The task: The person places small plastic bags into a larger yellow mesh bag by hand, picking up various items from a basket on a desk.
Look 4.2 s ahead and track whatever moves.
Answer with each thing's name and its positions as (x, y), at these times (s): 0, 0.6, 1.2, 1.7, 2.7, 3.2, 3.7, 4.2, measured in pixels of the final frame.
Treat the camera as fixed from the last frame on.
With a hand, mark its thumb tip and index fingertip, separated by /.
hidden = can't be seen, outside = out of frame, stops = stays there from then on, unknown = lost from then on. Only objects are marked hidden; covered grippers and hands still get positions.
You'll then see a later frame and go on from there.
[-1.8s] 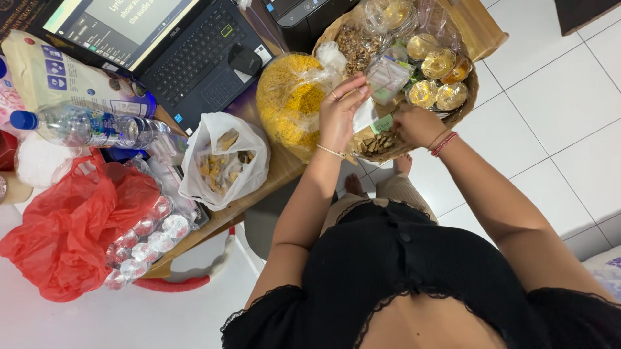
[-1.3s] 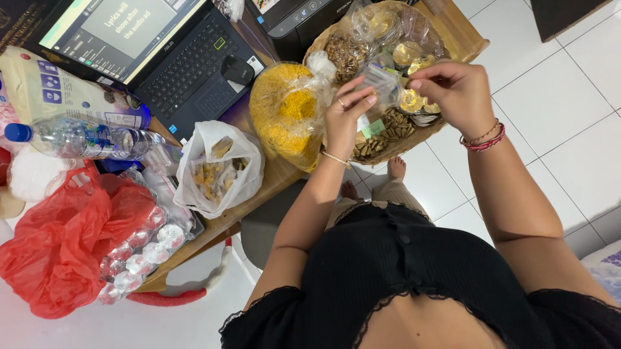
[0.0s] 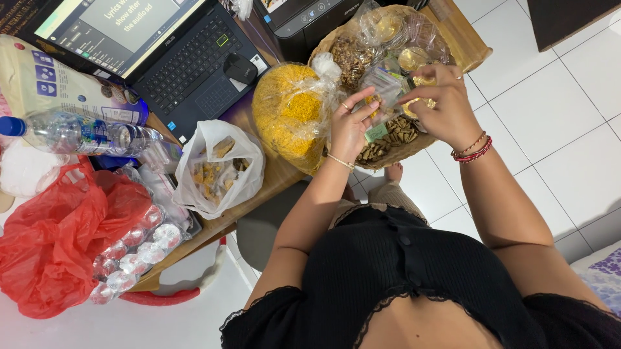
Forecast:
small clear zip bag: (376, 103) (378, 99) (346, 87) (306, 89) (290, 105) stops
left hand: (378, 104)/(373, 90) (381, 102)/(375, 88) (349, 90)/(337, 74) (306, 92)/(296, 79) (289, 109)/(282, 95) (286, 111)/(280, 97) stops
right hand: (415, 100)/(399, 102) (403, 107)/(391, 107) (400, 21)/(393, 16) (338, 100)/(339, 102) (339, 91)/(337, 90) stops

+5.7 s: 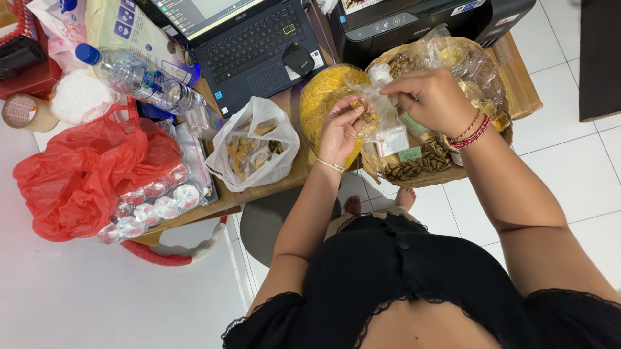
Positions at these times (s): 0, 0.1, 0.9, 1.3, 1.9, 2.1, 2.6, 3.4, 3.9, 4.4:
small clear zip bag: (367, 109) (366, 109) (382, 114) (389, 110) (395, 114) (403, 114) (439, 103) (451, 84) (452, 84) (438, 93)
left hand: (362, 110)/(356, 100) (362, 111)/(356, 99) (385, 114)/(379, 101) (387, 113)/(382, 101) (396, 118)/(402, 103) (401, 120)/(409, 111) (438, 98)/(435, 85) (451, 78)/(445, 66) (452, 78)/(445, 66) (440, 82)/(433, 64)
right hand: (397, 91)/(382, 92) (391, 92)/(380, 96) (391, 111)/(391, 80) (429, 74)/(424, 82) (396, 103)/(403, 100) (409, 99)/(415, 102) (526, 52)/(523, 59) (495, 58)/(487, 61) (511, 57)/(495, 46) (439, 92)/(443, 83)

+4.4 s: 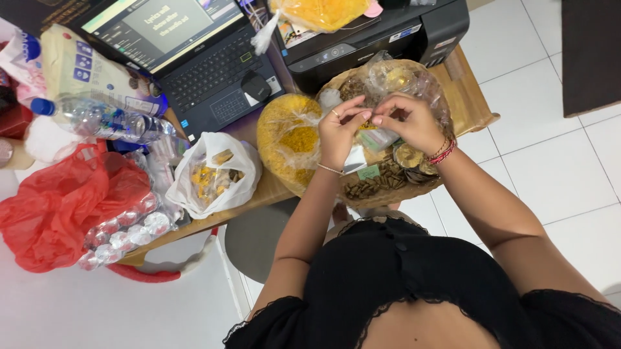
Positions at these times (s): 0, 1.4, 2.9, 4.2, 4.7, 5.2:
small clear zip bag: (370, 122) (326, 152) (330, 152) (215, 193) hidden hidden
left hand: (369, 113)/(362, 96) (315, 147)/(317, 142) (323, 161)/(321, 148) (219, 202)/(216, 194) (194, 167)/(203, 184) (297, 150)/(286, 162)
right hand: (371, 121)/(375, 112) (343, 142)/(336, 143) (337, 147)/(337, 151) (266, 166)/(253, 152) (308, 109)/(310, 118) (370, 103)/(366, 105)

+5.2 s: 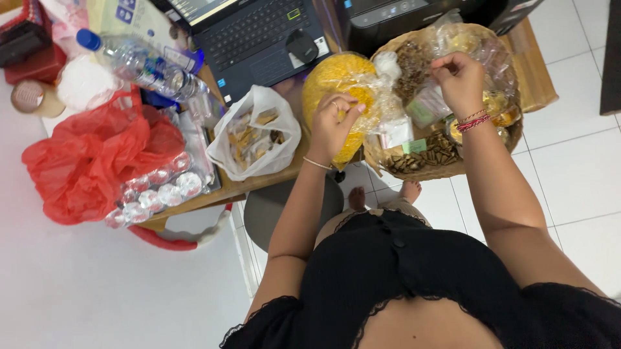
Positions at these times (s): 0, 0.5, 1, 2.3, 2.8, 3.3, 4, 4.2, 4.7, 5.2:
small clear zip bag: hidden hidden hidden hidden hidden hidden (442, 82) (427, 93) (400, 98) (395, 103)
stack of empty small zip bags: (396, 133) (386, 138) (388, 145) (400, 141) (403, 136) (401, 136) (408, 134) (403, 138) stops
left hand: (363, 107)/(348, 120) (393, 162)/(392, 164) (392, 157)/(384, 154) (393, 140)/(394, 140) (392, 138)/(393, 138) (403, 139)/(395, 147) (433, 147)/(416, 139) (419, 120)/(426, 119) (400, 113)/(398, 109) (398, 112)/(393, 97)
right hand: (436, 67)/(432, 68) (396, 129)/(394, 125) (393, 136)/(390, 128) (414, 134)/(409, 133) (416, 128)/(410, 128) (410, 129)/(411, 131) (443, 93)/(457, 81) (430, 108)/(447, 79) (405, 105)/(419, 74) (402, 104)/(414, 70)

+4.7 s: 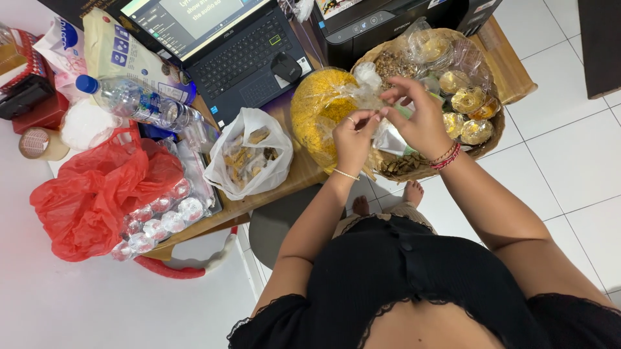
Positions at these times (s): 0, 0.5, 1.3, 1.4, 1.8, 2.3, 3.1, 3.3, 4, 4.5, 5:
small clear zip bag: (376, 103) (373, 108) (350, 116) (342, 116) (296, 120) (299, 118) (316, 109) (321, 105) (319, 99) (336, 91) (370, 73)
left hand: (380, 117)/(378, 114) (377, 116)/(370, 103) (346, 115)/(340, 102) (337, 116)/(333, 106) (290, 121)/(287, 120) (293, 120)/(291, 118) (312, 112)/(308, 108) (316, 109)/(312, 104) (307, 103)/(308, 98) (333, 91)/(331, 85) (368, 70)/(362, 66)
right hand: (382, 109)/(389, 79) (379, 109)/(385, 76) (367, 129)/(347, 77) (361, 129)/(340, 80) (336, 121)/(328, 122) (343, 120)/(341, 121) (344, 99)/(338, 91) (332, 101)/(327, 95) (345, 95)/(337, 95) (402, 55)/(394, 57) (408, 61)/(409, 61)

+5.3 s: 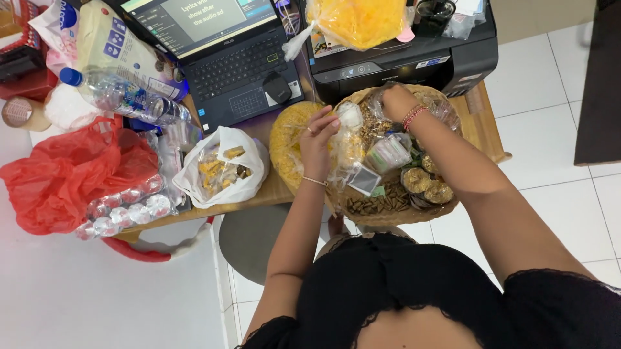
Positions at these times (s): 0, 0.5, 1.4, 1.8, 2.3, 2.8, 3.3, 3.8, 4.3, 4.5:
small clear zip bag: (342, 122) (348, 121) (362, 124) (355, 131) (359, 142) (355, 162) (370, 172) (367, 174) (364, 164) (363, 164)
left hand: (340, 121)/(336, 116) (346, 122)/(341, 115) (355, 124)/(355, 118) (349, 122)/(351, 116) (359, 135)/(360, 125) (354, 159)/(356, 148) (363, 174)/(365, 165) (363, 173)/(367, 157) (360, 171)/(361, 146) (360, 170)/(360, 144)
right hand: (387, 106)/(388, 106) (400, 97)/(393, 91) (373, 116)/(368, 120) (389, 113)/(384, 114) (386, 195)/(386, 200) (390, 188)/(375, 184) (387, 174)/(397, 168) (375, 180)/(381, 170) (393, 172)/(387, 164) (384, 181)/(373, 166)

